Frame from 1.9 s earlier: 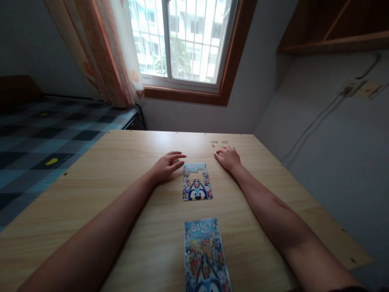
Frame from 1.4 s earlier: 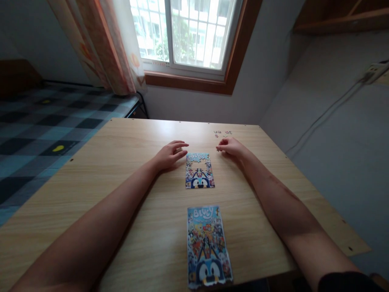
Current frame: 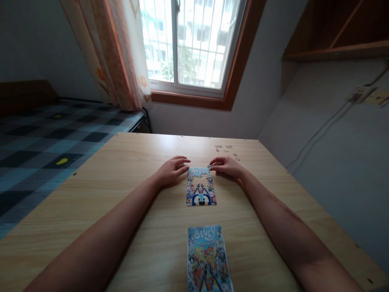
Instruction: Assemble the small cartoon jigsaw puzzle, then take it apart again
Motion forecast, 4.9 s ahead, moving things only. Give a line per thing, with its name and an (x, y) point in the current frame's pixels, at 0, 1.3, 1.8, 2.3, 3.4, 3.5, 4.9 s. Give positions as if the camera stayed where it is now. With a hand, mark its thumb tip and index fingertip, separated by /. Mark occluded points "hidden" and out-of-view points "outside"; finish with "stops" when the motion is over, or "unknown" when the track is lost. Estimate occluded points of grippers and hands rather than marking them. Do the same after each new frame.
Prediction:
light blue jigsaw piece: (210, 167) (203, 173) stops
left hand: (189, 167)/(191, 163) (190, 172)/(192, 171) (191, 174)/(193, 173) (188, 169)/(191, 161) (189, 167)/(187, 161) (188, 164)/(186, 161) (182, 161)/(184, 161)
right hand: (210, 170)/(210, 167) (204, 176)/(201, 174) (205, 176)/(201, 176) (207, 170)/(203, 163) (209, 165)/(206, 161) (211, 164)/(209, 160) (212, 164)/(208, 157)

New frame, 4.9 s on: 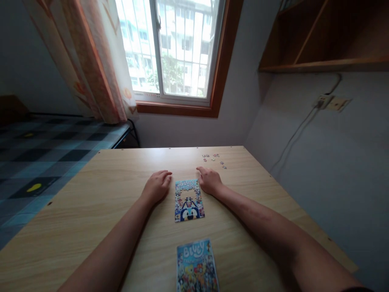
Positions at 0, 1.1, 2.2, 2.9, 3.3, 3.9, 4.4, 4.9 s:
dark multicolored jigsaw piece: (205, 161) (204, 163) (188, 190) stops
left hand: (170, 176)/(173, 175) (171, 178)/(172, 175) (183, 187)/(188, 186) (185, 189)/(189, 190) stops
right hand: (201, 176)/(197, 169) (206, 163)/(205, 163) (192, 189)/(190, 189) (191, 194)/(190, 193) stops

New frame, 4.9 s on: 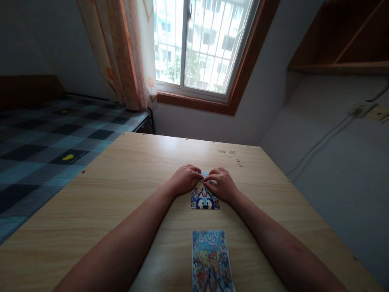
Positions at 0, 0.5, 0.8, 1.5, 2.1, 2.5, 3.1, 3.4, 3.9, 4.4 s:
left hand: (202, 178)/(205, 180) (205, 180)/(205, 180) (205, 178)/(205, 179) (204, 175)/(205, 175) (193, 177)/(203, 181) (194, 176)/(203, 180) (186, 168)/(193, 168) (184, 168)/(190, 168) (179, 169)/(184, 166) (178, 166)/(182, 163)
right hand: (204, 183)/(204, 183) (207, 184)/(208, 185) (207, 183)/(208, 185) (221, 167)/(219, 170) (217, 171)/(215, 174) (217, 173)/(215, 175) (218, 175)/(215, 173) (218, 175)/(214, 171) (237, 179)/(237, 167) (248, 156)/(246, 152)

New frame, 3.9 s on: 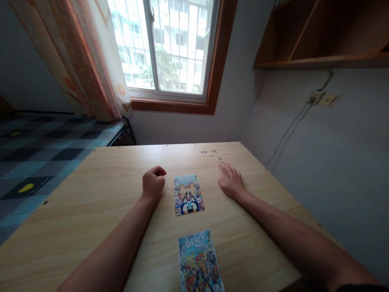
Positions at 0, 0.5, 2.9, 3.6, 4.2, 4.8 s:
small multicolored jigsaw piece: (205, 152) (205, 152) (205, 152) (197, 166) (186, 188) (187, 189)
left hand: (161, 179)/(165, 175) (159, 176)/(163, 173) (160, 177)/(165, 174) (160, 178)/(165, 174) (177, 176)/(176, 171) (181, 180)/(178, 172)
right hand: (220, 178)/(219, 165) (229, 153)/(227, 149) (206, 149)/(205, 147) unknown

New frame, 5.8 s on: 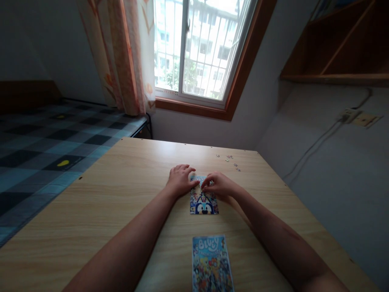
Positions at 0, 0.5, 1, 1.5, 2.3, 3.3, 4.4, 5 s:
left hand: (198, 181)/(195, 171) (198, 181)/(195, 171) (198, 181)/(195, 171) (199, 180)/(196, 171) (207, 186)/(203, 171) (187, 166)/(186, 165) (182, 170)/(183, 168) (182, 171)/(184, 169)
right hand: (203, 191)/(201, 189) (203, 190)/(202, 189) (204, 188)/(202, 188) (208, 177)/(206, 179) (220, 168)/(219, 168) (218, 169)/(217, 169) (227, 161)/(228, 158) (223, 163)/(223, 164)

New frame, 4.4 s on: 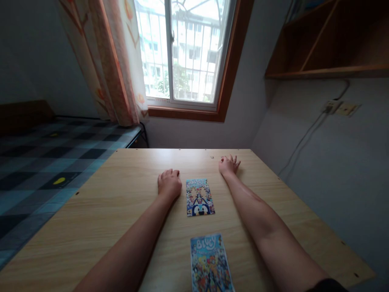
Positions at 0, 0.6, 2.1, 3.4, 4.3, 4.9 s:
pale patterned jigsaw piece: (221, 161) (218, 164) (191, 185) (192, 190) hidden hidden
left hand: (177, 175)/(179, 173) (178, 176)/(179, 174) (187, 180)/(179, 174) (188, 179)/(180, 174) (194, 184)/(187, 171) (186, 173)/(183, 170)
right hand: (222, 161)/(223, 158) (218, 165)/(218, 165) (193, 188)/(191, 187) (195, 180)/(196, 178) (203, 167)/(204, 167) (212, 161)/(216, 154)

